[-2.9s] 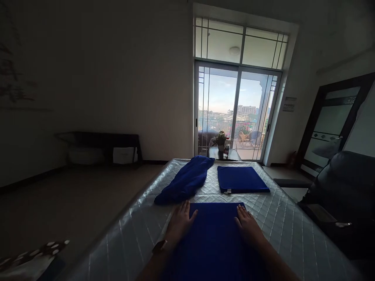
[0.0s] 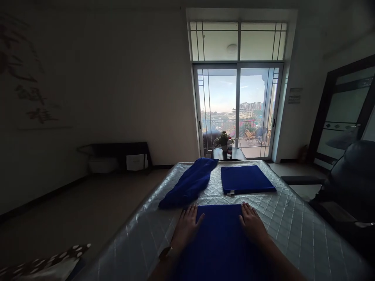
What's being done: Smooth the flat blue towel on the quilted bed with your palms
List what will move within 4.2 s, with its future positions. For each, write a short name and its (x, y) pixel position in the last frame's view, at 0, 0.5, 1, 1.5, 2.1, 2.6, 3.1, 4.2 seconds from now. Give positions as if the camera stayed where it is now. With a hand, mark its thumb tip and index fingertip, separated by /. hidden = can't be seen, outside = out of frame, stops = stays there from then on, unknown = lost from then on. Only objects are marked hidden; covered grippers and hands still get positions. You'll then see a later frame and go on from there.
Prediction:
left hand: (204, 216)/(198, 206) (211, 214)/(204, 205) (248, 216)/(250, 208) (205, 213)/(200, 205) (199, 213)/(193, 205) (200, 213)/(193, 205) (245, 220)/(242, 210) (197, 219)/(190, 210)
right hand: (240, 215)/(241, 205) (241, 215)/(242, 205) (242, 219)/(240, 206) (242, 215)/(242, 205) (241, 216)/(241, 205) (239, 220)/(242, 209) (239, 224)/(239, 210) (239, 221)/(241, 209)

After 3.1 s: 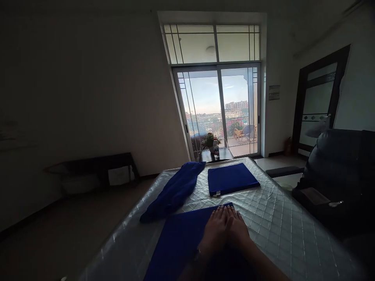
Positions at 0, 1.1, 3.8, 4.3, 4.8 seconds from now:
left hand: (228, 220)/(227, 209) (180, 228)/(175, 219) (177, 243)/(180, 228) unknown
right hand: (224, 224)/(224, 210) (223, 221)/(225, 209) (225, 228)/(228, 214) (224, 228)/(228, 214) (223, 238)/(229, 223)

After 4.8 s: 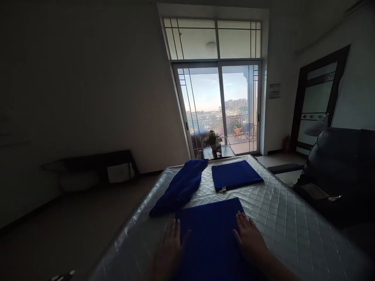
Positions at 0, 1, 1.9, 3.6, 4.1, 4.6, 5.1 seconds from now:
left hand: (186, 233)/(180, 222) (181, 254)/(177, 238) (240, 266)/(236, 236) unknown
right hand: (234, 229)/(237, 216) (236, 230)/(237, 216) (243, 263)/(239, 243) (233, 225)/(235, 212) stops

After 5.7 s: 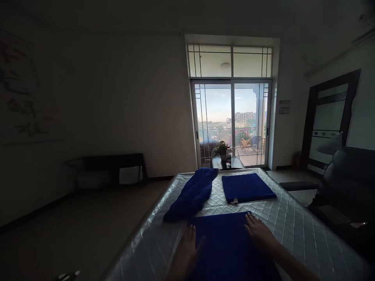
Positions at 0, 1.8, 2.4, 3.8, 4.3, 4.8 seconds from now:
left hand: (203, 238)/(194, 228) (208, 226)/(208, 217) (202, 226)/(194, 218) (230, 226)/(229, 216) (208, 225)/(200, 217) (207, 225)/(199, 217)

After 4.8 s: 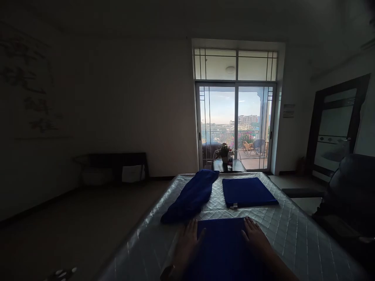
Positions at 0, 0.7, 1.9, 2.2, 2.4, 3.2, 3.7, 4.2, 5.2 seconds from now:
left hand: (205, 229)/(197, 221) (204, 230)/(197, 221) (243, 228)/(245, 220) unknown

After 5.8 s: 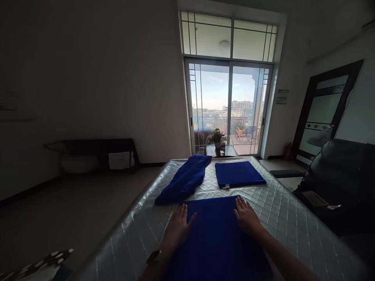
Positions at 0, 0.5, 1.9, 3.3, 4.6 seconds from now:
left hand: (195, 215)/(187, 206) (195, 214)/(186, 206) (197, 229)/(192, 216) (224, 243)/(223, 223) unknown
right hand: (235, 211)/(236, 200) (235, 216)/(238, 205) (236, 218)/(238, 206) (240, 231)/(240, 216) (240, 236)/(241, 221)

